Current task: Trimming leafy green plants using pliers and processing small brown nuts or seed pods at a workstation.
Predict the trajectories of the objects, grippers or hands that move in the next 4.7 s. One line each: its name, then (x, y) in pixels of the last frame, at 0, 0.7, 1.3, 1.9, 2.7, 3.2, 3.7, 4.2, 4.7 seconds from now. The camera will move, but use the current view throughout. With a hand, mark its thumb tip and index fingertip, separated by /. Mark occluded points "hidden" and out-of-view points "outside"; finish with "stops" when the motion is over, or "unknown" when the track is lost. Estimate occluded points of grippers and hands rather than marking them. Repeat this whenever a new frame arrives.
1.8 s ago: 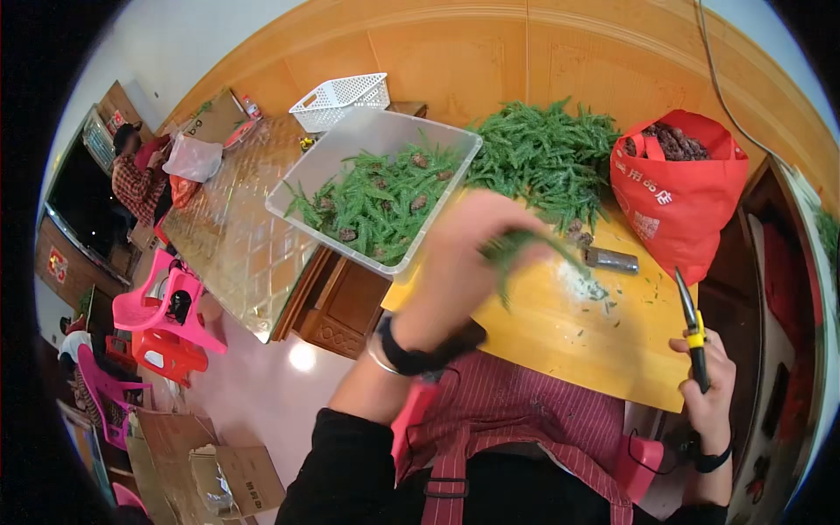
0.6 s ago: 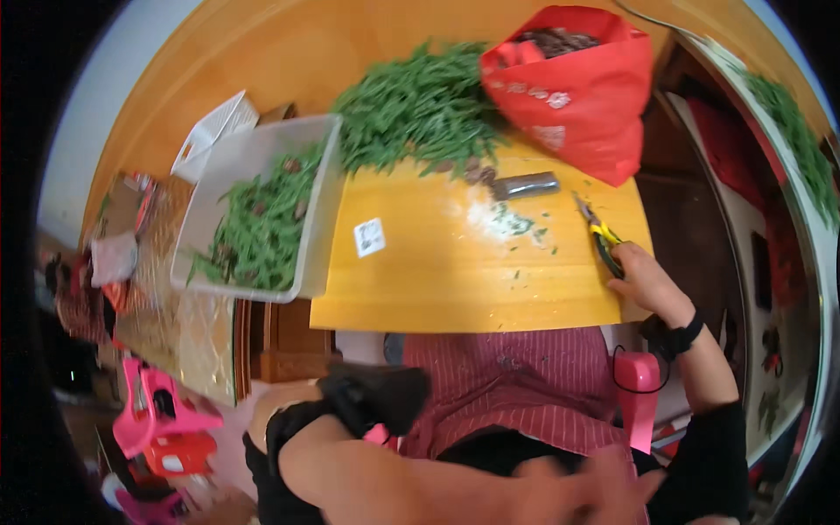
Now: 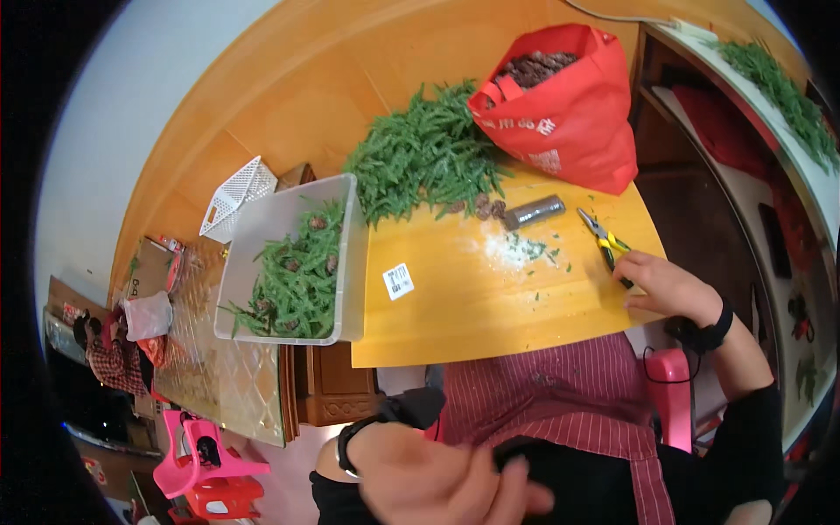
yellow and black needle-nose pliers: (605, 240) (590, 250) (590, 250) hidden hidden hidden (599, 235) (613, 227) (552, 243)
green artificial pine sprig: hidden hidden (458, 166) (468, 196) (490, 226) (504, 232) (508, 230) (505, 226) (494, 221)
left hand: (559, 478)/(540, 466) (417, 203)/(433, 195) (428, 193)/(447, 186) (456, 205)/(448, 191) (488, 242)/(475, 184) (511, 249)/(514, 221) (504, 229)/(500, 212) (499, 224)/(497, 212) (492, 220)/(487, 207)
right hand: (628, 302)/(623, 278) (478, 166)/(475, 151) (465, 138)/(474, 136) (487, 180)/(483, 176) (503, 230)/(486, 202) (533, 228)/(525, 212) (612, 273)/(619, 233) (629, 259)/(628, 258) (569, 284)/(579, 273)

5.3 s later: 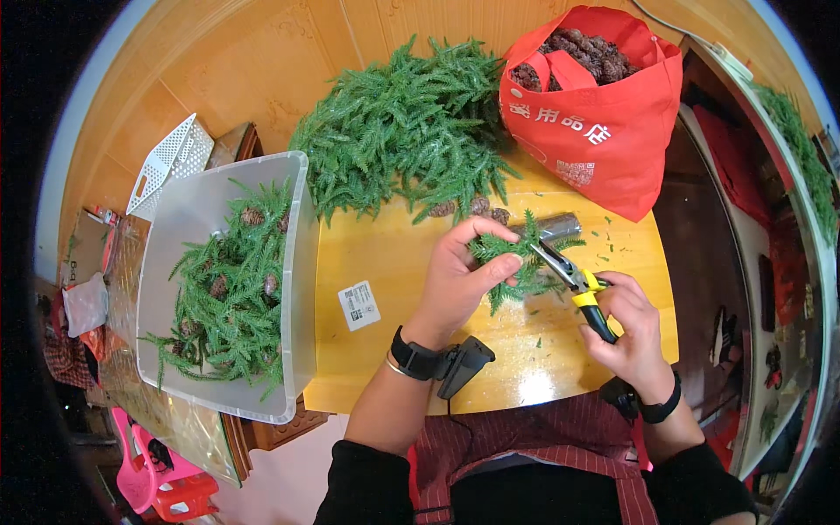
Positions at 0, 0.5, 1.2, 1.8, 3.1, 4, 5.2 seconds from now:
yellow and black needle-nose pliers: (581, 287) (561, 270) (560, 272) (562, 271) (620, 279) (587, 298) (555, 273)
left hand: (516, 262)/(510, 240) (527, 271)/(527, 255) (526, 270)/(525, 259) (525, 266)/(524, 255) (511, 272)/(506, 253) (513, 278)/(510, 255) (514, 278)/(512, 258)
right hand: (591, 326)/(604, 315) (564, 322)/(584, 302) (573, 312)/(579, 294) (578, 308)/(586, 299) (618, 326)/(624, 307) (591, 350)/(583, 333) (565, 318)/(575, 292)

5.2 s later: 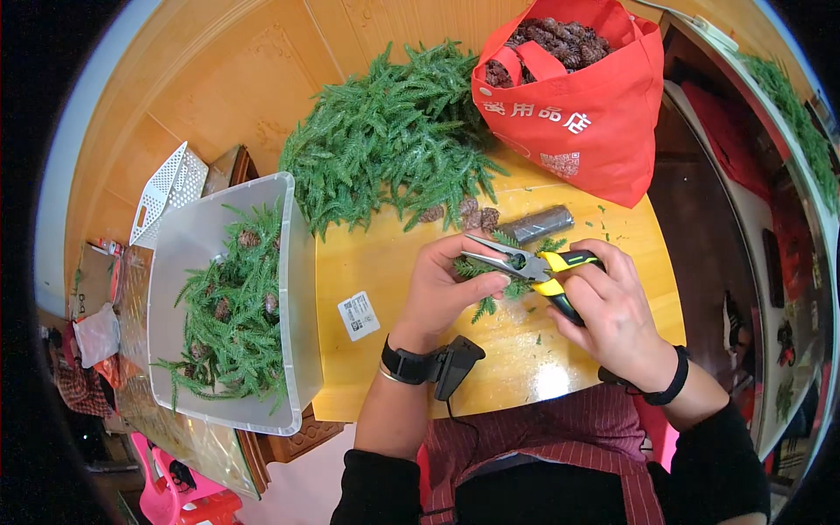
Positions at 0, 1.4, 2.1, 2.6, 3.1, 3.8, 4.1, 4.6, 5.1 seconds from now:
yellow and black needle-nose pliers: (545, 270) (585, 244) (615, 245) (627, 251) stops
green artificial pine sprig: (504, 273) (509, 271) (513, 264) (564, 313) (573, 334) (567, 336) (564, 329) (580, 328) (569, 336)
left hand: (503, 278)/(500, 258) (499, 270)/(497, 254) (500, 268)/(500, 237) (567, 331)/(553, 266) (581, 350)/(571, 298) (569, 345)/(564, 306) (562, 342)/(551, 301) (585, 357)/(573, 311) (559, 348)/(539, 289)
right hand: (561, 314)/(568, 287) (589, 303)/(601, 284) (630, 283)/(637, 265) (592, 328)/(598, 298) (614, 331)/(615, 314) (574, 374)/(595, 332) (584, 360)/(597, 326) (604, 317)/(611, 294) (629, 327)/(610, 295)

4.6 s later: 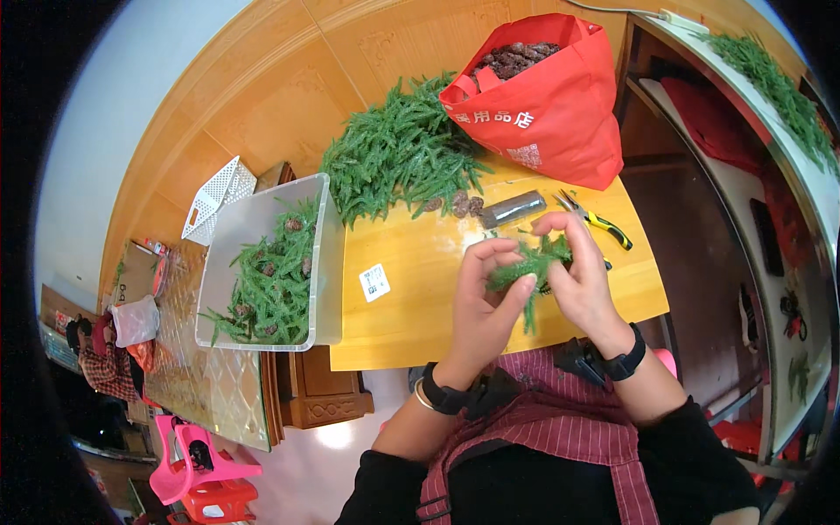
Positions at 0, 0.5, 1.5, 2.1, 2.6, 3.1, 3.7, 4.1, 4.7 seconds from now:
green artificial pine sprig: (530, 269) (520, 274) (420, 295) (412, 302) stops
left hand: (526, 283)/(508, 242) (503, 274)/(485, 231) (403, 269)/(392, 254) (474, 211)/(476, 212) (475, 211)/(472, 213) (478, 213)/(474, 207) (467, 212)/(460, 212) (471, 222)/(467, 220) (466, 218)/(462, 215)
right hand: (549, 258)/(548, 236) (561, 256)/(549, 237) (553, 275)/(556, 280) (559, 306)/(563, 294) (557, 310)/(561, 296) unknown

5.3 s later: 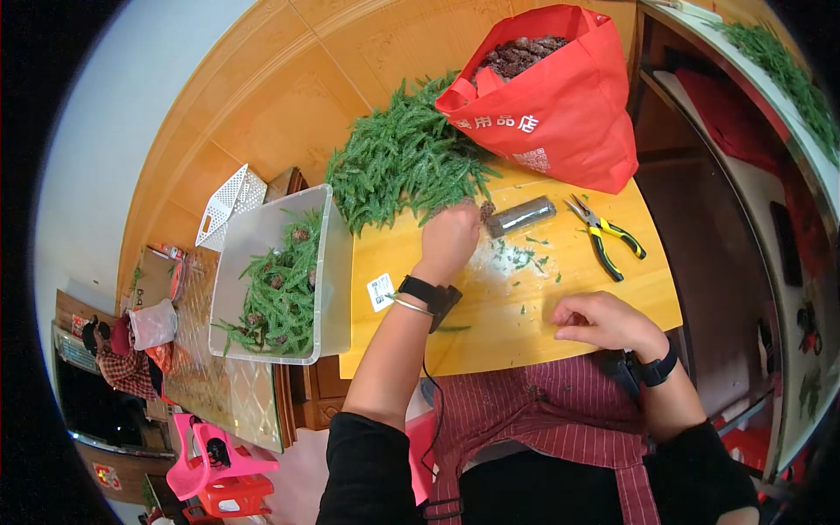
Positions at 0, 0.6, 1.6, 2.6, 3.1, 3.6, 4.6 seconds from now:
small brown pine cone: (466, 217) (466, 217) (459, 194) (448, 148) (456, 145) (452, 141) (457, 156)
left hand: (475, 223)/(471, 224) (464, 254)/(458, 252) (457, 185)/(450, 164) (466, 164)/(438, 126) (456, 158)/(445, 127) (435, 149)/(443, 123) (427, 154)/(452, 144)
right hand: (561, 337)/(563, 321) (528, 253)/(512, 247) (525, 104)/(495, 88) (476, 144)/(489, 133) (475, 146)/(485, 132) (472, 147)/(480, 135) (475, 139)/(480, 132)

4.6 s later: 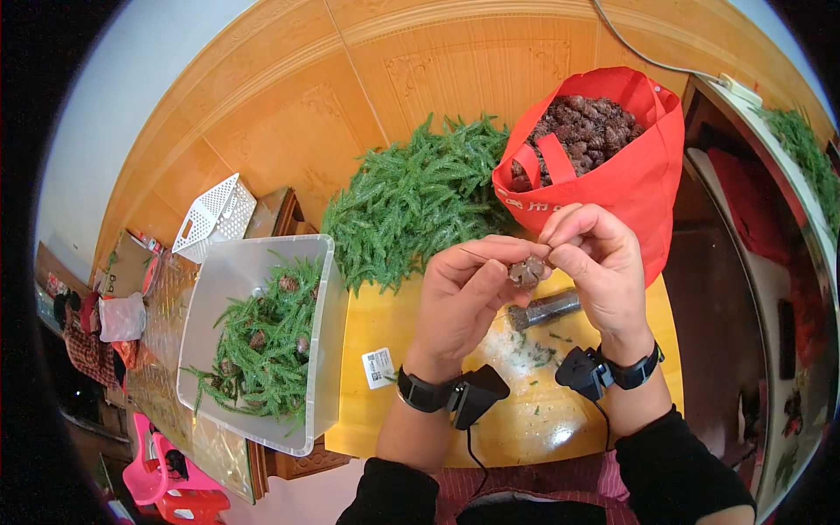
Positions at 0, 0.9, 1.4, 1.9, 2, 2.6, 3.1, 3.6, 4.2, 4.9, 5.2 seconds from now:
yellow and black needle-nose pliers: (644, 345) (644, 345) (644, 345) (644, 345) (644, 345) (644, 345) (644, 345) (644, 345) (644, 345) (644, 345) (627, 330)
small brown pine cone: (528, 272) (533, 270) (529, 272) (536, 312) (538, 316) (540, 316) (532, 310) (541, 305) (544, 299) (558, 302) (576, 346)
thin brown wire: (535, 256) (531, 256) (533, 258) (542, 302) (543, 307) (548, 299) (542, 301) (553, 291) (562, 278) (572, 290) (591, 332)
left hand: (488, 260)/(519, 249) (507, 259)/(532, 249) (514, 264)/(537, 243) (530, 302)/(545, 292) (535, 313)/(549, 303) (535, 322)/(549, 296) (528, 316)/(542, 285) (535, 309)/(544, 283) (540, 313)/(531, 283) (555, 316)/(546, 296) (573, 360)/(566, 344)
right hand: (555, 253)/(560, 244) (557, 255)/(560, 245) (553, 259)/(558, 255) (540, 329)/(502, 254) (547, 338)/(504, 267) (556, 330)/(540, 281) (548, 324)/(538, 290) (552, 319)/(558, 293) (559, 291)/(561, 281) (612, 303)/(607, 277) (631, 361)/(640, 330)

